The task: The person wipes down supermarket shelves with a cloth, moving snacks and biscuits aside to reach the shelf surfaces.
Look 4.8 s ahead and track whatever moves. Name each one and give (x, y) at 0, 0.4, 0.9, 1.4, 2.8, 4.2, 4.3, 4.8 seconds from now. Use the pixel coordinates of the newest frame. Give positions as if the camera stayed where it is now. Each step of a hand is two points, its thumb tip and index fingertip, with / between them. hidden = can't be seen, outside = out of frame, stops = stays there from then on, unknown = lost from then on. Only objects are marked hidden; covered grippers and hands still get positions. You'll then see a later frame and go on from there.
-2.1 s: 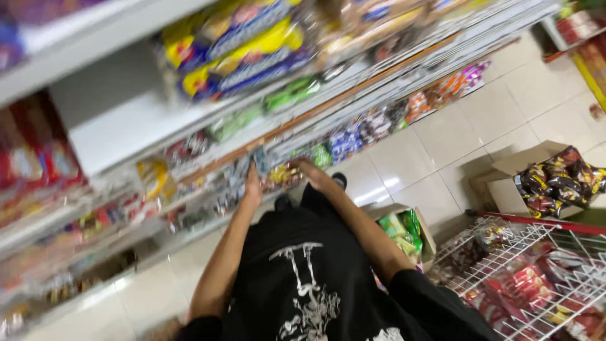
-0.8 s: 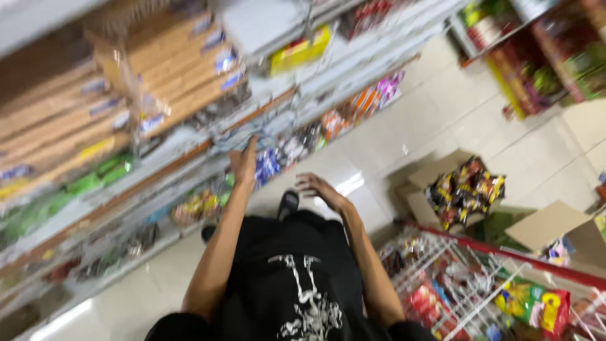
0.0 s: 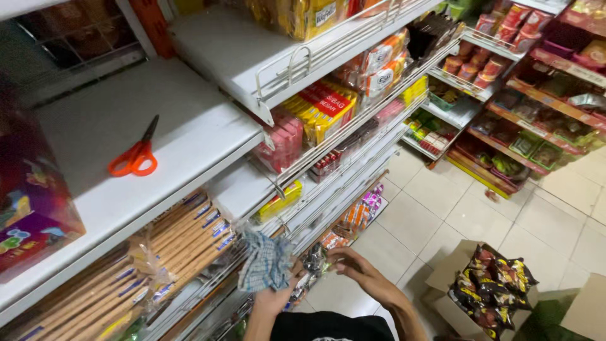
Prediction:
blue and white checked cloth: (265, 262) (290, 213) (347, 54) (352, 22) (369, 14) (290, 68) (288, 73) (272, 67)
left hand: (264, 256)/(279, 253) (288, 223)/(294, 218) (281, 133)/(268, 112) (309, 74)/(264, 55) (332, 15)/(306, 20) (321, 64)/(292, 39) (323, 64)/(295, 39) (309, 68)/(281, 49)
right hand: (338, 262)/(327, 248) (313, 230)/(309, 202) (343, 80)/(363, 72) (349, 57)/(358, 21) (362, 49)/(361, 1) (283, 71)/(290, 54) (290, 72)/(292, 54) (283, 98)/(275, 90)

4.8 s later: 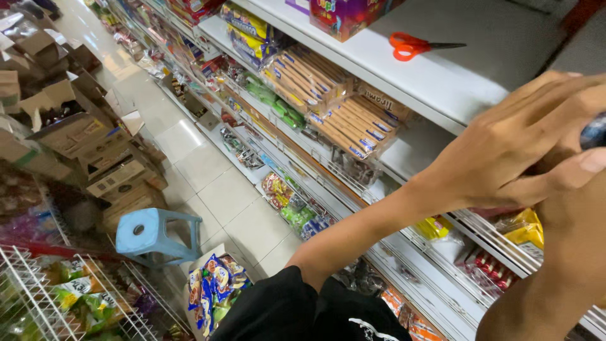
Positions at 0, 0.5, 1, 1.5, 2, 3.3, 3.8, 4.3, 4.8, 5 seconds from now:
blue and white checked cloth: (595, 131) outside outside outside outside outside outside outside outside outside
left hand: (598, 155)/(604, 97) outside outside outside/(604, 115) outside outside outside outside outside outside
right hand: (542, 160)/(554, 150) (575, 136)/(600, 122) outside outside outside outside outside unknown

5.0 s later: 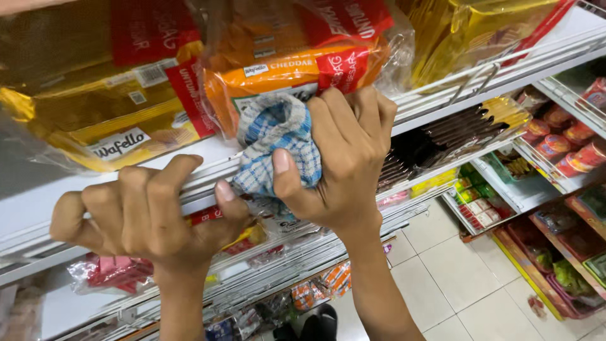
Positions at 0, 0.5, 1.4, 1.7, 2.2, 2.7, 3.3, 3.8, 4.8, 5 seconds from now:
blue and white checked cloth: (275, 147) (312, 161) (534, 89) (510, 95) (473, 100) (425, 141) (427, 102) (513, 148) (573, 50) (570, 47)
left hand: (221, 186)/(187, 171) (203, 202)/(169, 187) (497, 125)/(531, 53) (450, 132)/(475, 76) (456, 137)/(491, 71) (344, 211)/(347, 178) (314, 147)/(326, 106) (312, 132)/(296, 104) (556, 21)/outside (555, 21)/outside
right hand: (272, 152)/(309, 123) (330, 143)/(337, 117) (569, 71)/(579, 36) (508, 97)/(529, 54) (461, 103)/(488, 45) (409, 144)/(430, 100) (348, 157)/(359, 113) (522, 105)/(556, 79) outside/(578, 21) outside/(569, 20)

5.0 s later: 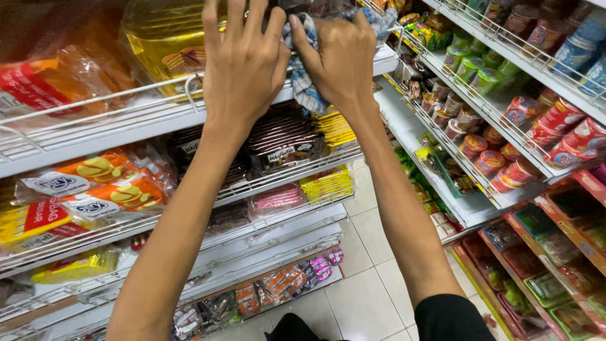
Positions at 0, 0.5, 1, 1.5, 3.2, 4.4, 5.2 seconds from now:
blue and white checked cloth: (311, 64) (320, 55) (301, 71) (307, 77) (342, 102) outside outside
left hand: (273, 43)/(267, 24) (275, 43)/(271, 11) (281, 31)/outside (296, 44)/(275, 1) (279, 94)/(279, 84) outside outside
right hand: (292, 24)/(312, 42) (321, 22)/(326, 25) (282, 43)/(293, 40) (302, 45)/(322, 50) (325, 82)/(351, 75) outside outside

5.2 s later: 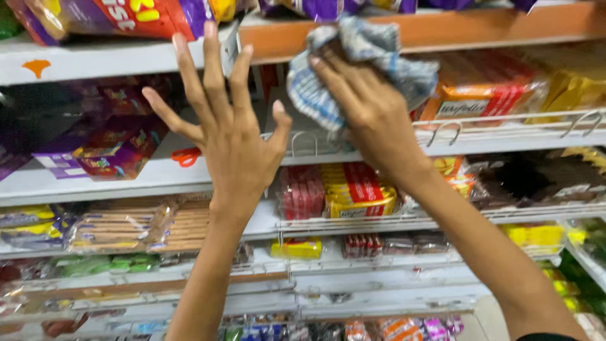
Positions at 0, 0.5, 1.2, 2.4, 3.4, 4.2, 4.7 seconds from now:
blue and white checked cloth: (358, 68) (320, 89) (322, 95) (402, 58) (503, 66) outside outside
left hand: (277, 101)/(246, 46) (289, 121)/(262, 53) (278, 127)/(255, 68) (322, 110)/(336, 32) (351, 110)/(382, 53) outside outside
right hand: (341, 96)/(311, 51) (328, 92)/(303, 58) (341, 100)/(320, 75) (367, 84)/(345, 42) (491, 95)/(485, 27) outside outside

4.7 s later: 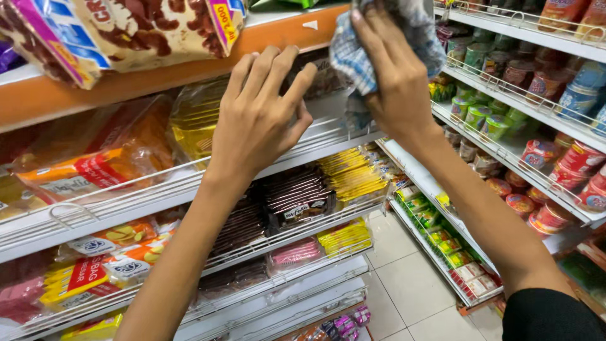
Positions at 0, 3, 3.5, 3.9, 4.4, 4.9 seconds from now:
blue and white checked cloth: (379, 49) (362, 61) (364, 64) (378, 65) (403, 67) (359, 65)
left hand: (299, 100)/(307, 65) (323, 122)/(313, 87) (319, 113)/(305, 86) (316, 114)/(302, 89) (324, 121)/(301, 93) (326, 122)/(303, 90)
right hand: (374, 66)/(365, 14) (356, 67)/(365, 39) (370, 62)/(377, 37) unknown

